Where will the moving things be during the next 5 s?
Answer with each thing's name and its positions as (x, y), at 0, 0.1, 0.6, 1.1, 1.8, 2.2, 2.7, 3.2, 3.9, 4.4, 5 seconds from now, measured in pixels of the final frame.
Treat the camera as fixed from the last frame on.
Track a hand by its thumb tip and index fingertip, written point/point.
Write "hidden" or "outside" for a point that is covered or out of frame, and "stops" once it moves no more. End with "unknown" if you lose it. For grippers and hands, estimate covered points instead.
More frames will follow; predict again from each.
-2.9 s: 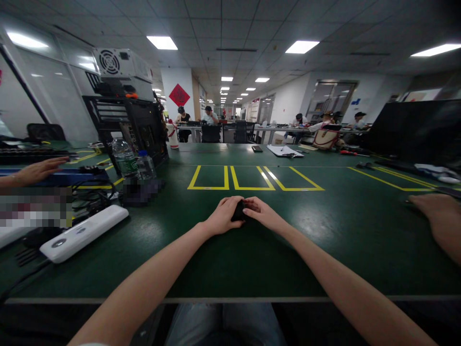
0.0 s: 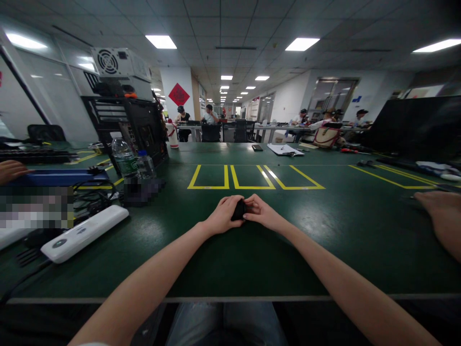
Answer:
right hand: (246, 217)/(245, 205) (246, 213)/(246, 206) (246, 216)/(245, 205) (245, 208)/(243, 205) (245, 209)/(243, 205) (246, 207)/(245, 204) (246, 216)/(246, 204) (245, 209)/(244, 205) stops

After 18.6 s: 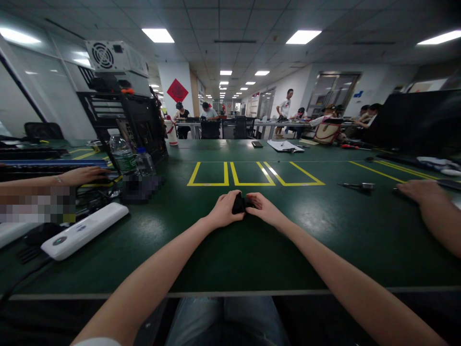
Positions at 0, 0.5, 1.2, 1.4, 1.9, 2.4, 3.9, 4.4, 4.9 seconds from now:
black computer mouse: (241, 204) (241, 202) (105, 254) (111, 247) (237, 200) (240, 206) (238, 204) stops
left hand: (244, 215)/(244, 194) (246, 211)/(240, 194) (114, 261)/(118, 236) (121, 259)/(127, 231) (242, 212)/(242, 190) (246, 218)/(247, 193) (242, 217)/(239, 197) stops
right hand: (247, 209)/(246, 196) (250, 213)/(249, 204) (103, 257)/(113, 239) (110, 256)/(122, 238) (241, 205)/(238, 195) (245, 206)/(243, 197) stops

